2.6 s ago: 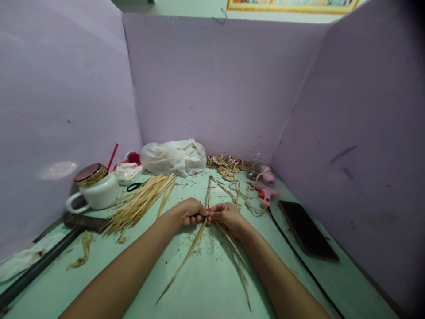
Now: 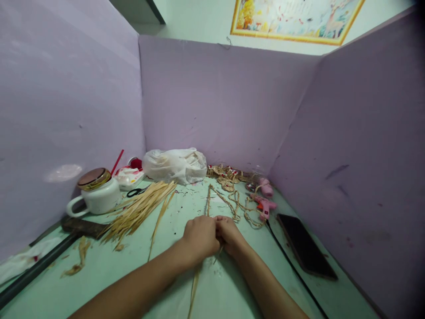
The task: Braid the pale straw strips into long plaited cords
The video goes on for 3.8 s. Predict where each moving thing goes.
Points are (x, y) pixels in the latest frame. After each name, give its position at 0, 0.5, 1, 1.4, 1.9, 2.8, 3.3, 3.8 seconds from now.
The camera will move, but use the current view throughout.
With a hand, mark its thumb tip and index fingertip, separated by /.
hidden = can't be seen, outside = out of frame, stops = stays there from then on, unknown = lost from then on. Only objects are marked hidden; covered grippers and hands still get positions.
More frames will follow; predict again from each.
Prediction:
plaited straw cord with loose ends: (208, 209) (209, 215) (209, 215) (210, 216) (209, 216) (210, 214) (210, 218) (210, 217)
left hand: (214, 241)/(214, 235) (204, 216)/(204, 218) unknown
right hand: (211, 227)/(212, 225) (211, 224)/(212, 227) (210, 229)/(210, 229) (214, 231)/(212, 234) (218, 215)/(216, 223) (212, 231)/(212, 230) (211, 229)/(212, 231) (212, 234)/(211, 234)

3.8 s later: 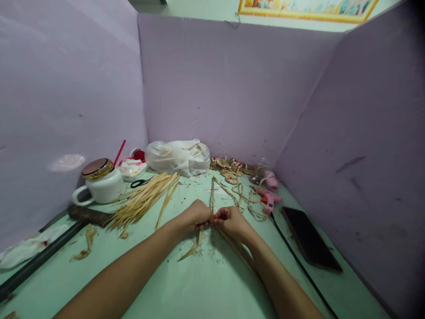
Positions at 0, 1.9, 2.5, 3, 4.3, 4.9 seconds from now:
left hand: (212, 223)/(210, 223) (216, 238)/(215, 238) (210, 226)/(208, 227) (212, 227)/(208, 227) (218, 239)/(215, 241) (211, 228)/(208, 229)
right hand: (215, 224)/(214, 224) (214, 225)/(214, 225) (215, 226)/(213, 228) (215, 233)/(212, 237) (215, 226)/(214, 225) (214, 228)/(212, 228)

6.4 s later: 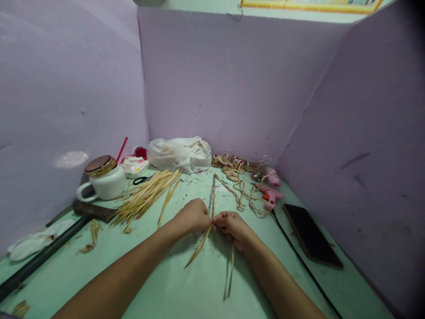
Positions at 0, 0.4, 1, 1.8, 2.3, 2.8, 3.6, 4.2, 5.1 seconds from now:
left hand: (208, 227)/(207, 229) (221, 234)/(217, 237) (208, 227)/(208, 226) (214, 226)/(209, 227) (209, 228)/(209, 231) unknown
right hand: (214, 222)/(217, 225) (214, 224)/(215, 224) (214, 229)/(213, 229) (218, 219)/(224, 228) (216, 226)/(217, 228) (215, 229)/(216, 226) (219, 232)/(216, 232) (220, 241)/(216, 246) (220, 236)/(221, 238)

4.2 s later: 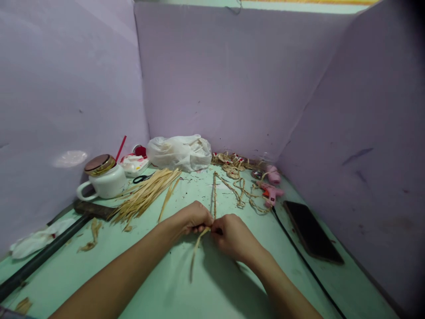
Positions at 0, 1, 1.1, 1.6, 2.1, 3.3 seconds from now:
plaited straw cord with loose ends: (215, 208) (215, 209) (214, 210) (214, 233) (211, 205) (216, 210)
single pale straw strip: (169, 194) (169, 194) (169, 194) (166, 199) (176, 191) (228, 238)
left hand: (210, 227)/(212, 228) (213, 227)/(213, 229) (213, 230)/(213, 230) (215, 233)/(211, 232) (213, 235)/(213, 232) (217, 224)/(214, 226)
right hand: (220, 238)/(215, 243) (220, 233)/(221, 236) (223, 223)/(224, 224) (175, 184)/(176, 186) (179, 167)/(179, 169) (217, 224)/(222, 223)

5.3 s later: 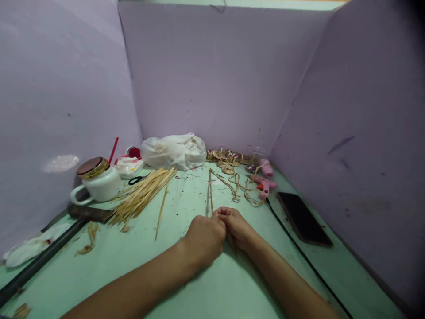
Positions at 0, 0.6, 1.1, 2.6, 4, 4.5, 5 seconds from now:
left hand: (217, 237)/(222, 231) (211, 222)/(209, 223) (215, 221)/(209, 220) (213, 223)/(210, 224) (207, 224)/(208, 228) (208, 223)/(208, 225) (226, 239)/(222, 242)
right hand: (216, 220)/(216, 218) (214, 220)/(215, 222) (219, 221)/(218, 223) (220, 226)/(220, 228) (216, 222)/(217, 221) stops

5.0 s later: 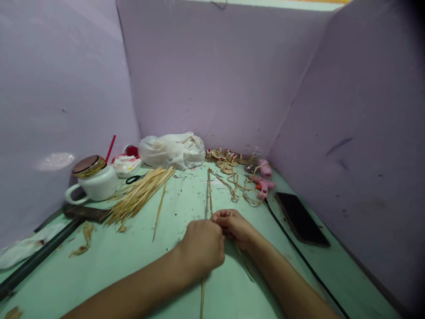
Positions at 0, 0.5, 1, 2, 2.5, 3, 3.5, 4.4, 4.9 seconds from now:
left hand: (224, 239)/(220, 242) (212, 221)/(217, 227) (218, 220)/(217, 225) (213, 224)/(213, 227) (211, 225)/(211, 227) (214, 223)/(212, 223) (213, 224)/(212, 224) (213, 234)/(210, 240) (219, 231)/(214, 237)
right hand: (212, 221)/(216, 222) (214, 221)/(217, 223) (214, 222)/(216, 223) (218, 223)/(217, 224) (213, 235)/(210, 241) (216, 228)/(222, 234) (213, 222)/(216, 223) stops

